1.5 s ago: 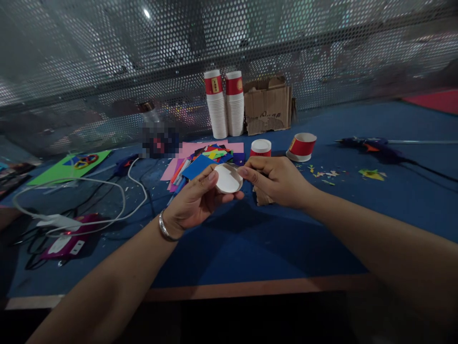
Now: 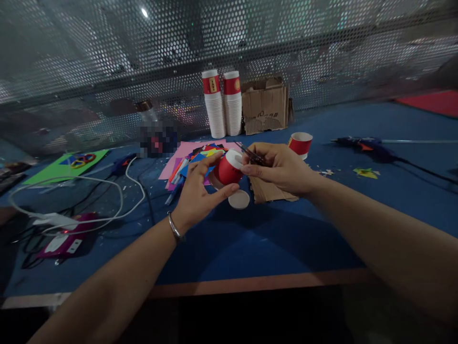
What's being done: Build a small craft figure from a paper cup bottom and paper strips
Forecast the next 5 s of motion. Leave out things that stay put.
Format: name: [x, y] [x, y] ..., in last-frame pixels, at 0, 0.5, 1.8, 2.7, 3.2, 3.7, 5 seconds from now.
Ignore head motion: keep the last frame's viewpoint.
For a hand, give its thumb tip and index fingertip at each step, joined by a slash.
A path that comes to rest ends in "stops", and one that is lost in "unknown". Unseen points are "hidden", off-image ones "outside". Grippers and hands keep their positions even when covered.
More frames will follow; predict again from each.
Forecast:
red and white paper cup: [229, 169] [228, 172] [221, 163] [220, 150] [217, 150] [217, 150] [228, 155]
small dark metal snips: [253, 156] [244, 161] [247, 163] [228, 170] [226, 171] [228, 174] [231, 174]
left hand: [237, 185]/[223, 156] [237, 184]/[227, 163] [233, 174]/[215, 155] [220, 168]/[207, 148] [222, 171]/[200, 155] [224, 172]/[202, 155] [227, 169]/[208, 163]
right hand: [238, 171]/[246, 167] [229, 171]/[235, 164] [230, 175]/[232, 161] [224, 168]/[230, 185] [223, 165]/[231, 187] [226, 165]/[232, 188] [221, 160]/[232, 179]

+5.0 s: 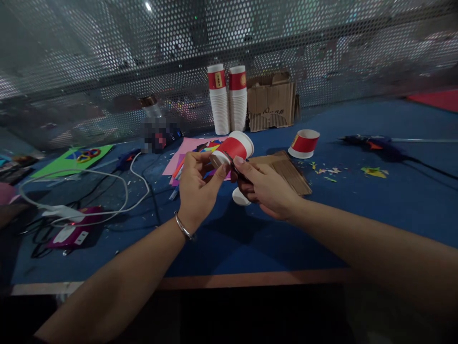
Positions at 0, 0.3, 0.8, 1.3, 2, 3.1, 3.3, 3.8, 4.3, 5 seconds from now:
small dark metal snips: [235, 169] [235, 171] [234, 172] [233, 176] stops
left hand: [232, 165]/[212, 159] [232, 165]/[214, 160] [234, 168]/[217, 161] [218, 159]/[214, 162] [226, 163]/[218, 155] [231, 170]/[221, 158] [234, 173]/[223, 160] [232, 169]/[216, 153] [220, 159]/[212, 156] [219, 156]/[215, 156]
right hand: [226, 155]/[236, 175] [228, 155]/[236, 178] [230, 157]/[240, 181] [227, 163]/[239, 186] [231, 163]/[240, 187] [232, 165]/[241, 189] [232, 165]/[242, 189] [232, 163]/[241, 187] stops

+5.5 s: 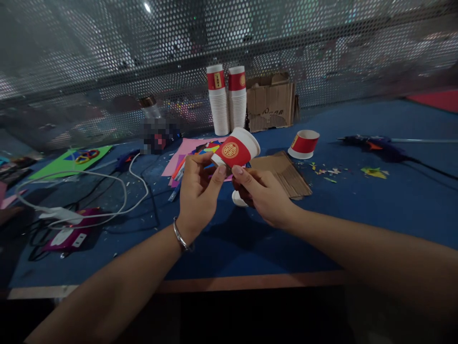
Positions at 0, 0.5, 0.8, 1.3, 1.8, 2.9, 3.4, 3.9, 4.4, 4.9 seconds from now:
left hand: [229, 168]/[216, 159] [233, 174]/[218, 158] [224, 164]/[214, 155] [234, 174]/[221, 159] [227, 166]/[216, 156] [237, 176]/[224, 157] [238, 180]/[218, 152] [222, 166]/[212, 154] [224, 165]/[215, 156] [232, 169]/[216, 155]

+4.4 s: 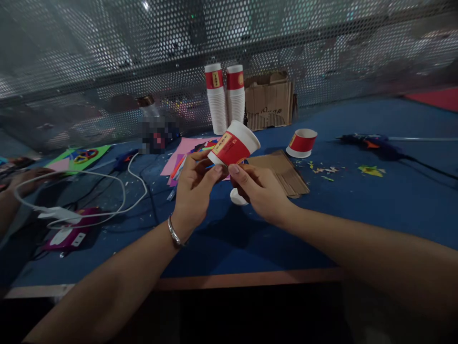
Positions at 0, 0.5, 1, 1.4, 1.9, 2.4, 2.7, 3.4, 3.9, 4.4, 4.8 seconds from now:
red and white paper cup: [233, 147] [233, 149] [237, 151] [235, 149] [235, 148] [237, 151] [237, 149] [235, 149] [233, 149] [234, 149] [234, 164]
small dark metal snips: [232, 179] [232, 178] [232, 179] [233, 177] [233, 178] [234, 178] [233, 179] [233, 178] [233, 178] [232, 178] [239, 169]
left hand: [221, 164]/[212, 155] [229, 168]/[214, 154] [233, 179]/[218, 156] [230, 170]/[215, 154] [226, 166]/[213, 157] [235, 179]/[220, 158] [232, 173]/[218, 157] [227, 168]/[215, 157] [229, 170]/[215, 155] [222, 163]/[212, 157] [222, 164]/[212, 159]

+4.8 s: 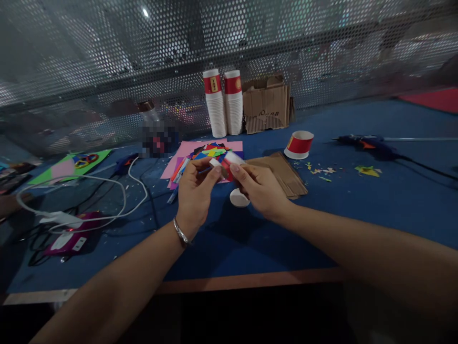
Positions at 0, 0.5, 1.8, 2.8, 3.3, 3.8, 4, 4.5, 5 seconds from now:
red and white paper cup: [233, 166] [222, 160] [300, 116] [305, 121] [301, 125] [297, 130] [298, 130] [294, 140] [295, 140]
small dark metal snips: [238, 171] [242, 165] [333, 97] [327, 124] [324, 122] [321, 119] [317, 121] [316, 128] [288, 139]
deeper white paper cup bottom: [215, 166] [212, 171] [218, 174] [222, 177] [224, 178] [223, 178] [226, 181] stops
left hand: [221, 167]/[212, 162] [207, 162]/[208, 161] [215, 164]/[215, 165] [220, 169]/[220, 168] [221, 170]/[221, 169] [218, 169]/[225, 168] [219, 169]/[228, 169] [217, 170]/[228, 170] [221, 173]/[232, 169]
right hand: [231, 162]/[240, 185] [232, 170]/[238, 161] [319, 110]/[327, 127] [309, 127]/[306, 130] unknown

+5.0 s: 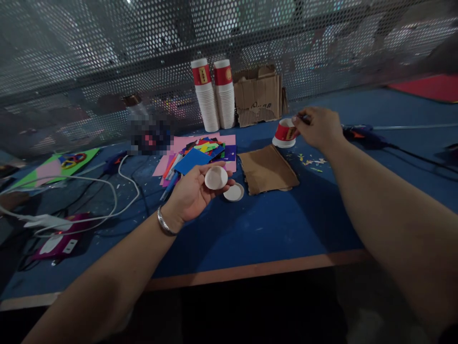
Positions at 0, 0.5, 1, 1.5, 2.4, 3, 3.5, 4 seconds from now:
small dark metal snips: [280, 131] [237, 150] [226, 153] [227, 162] [226, 165] [223, 169] stops
deeper white paper cup bottom: [216, 178] [215, 174] [220, 167] [206, 162] [211, 165] [208, 162] stops
left hand: [213, 168]/[224, 164] [219, 172]/[218, 158] [221, 169]/[224, 155] [212, 172]/[209, 151] [217, 176]/[216, 154] [217, 173]/[211, 151] stops

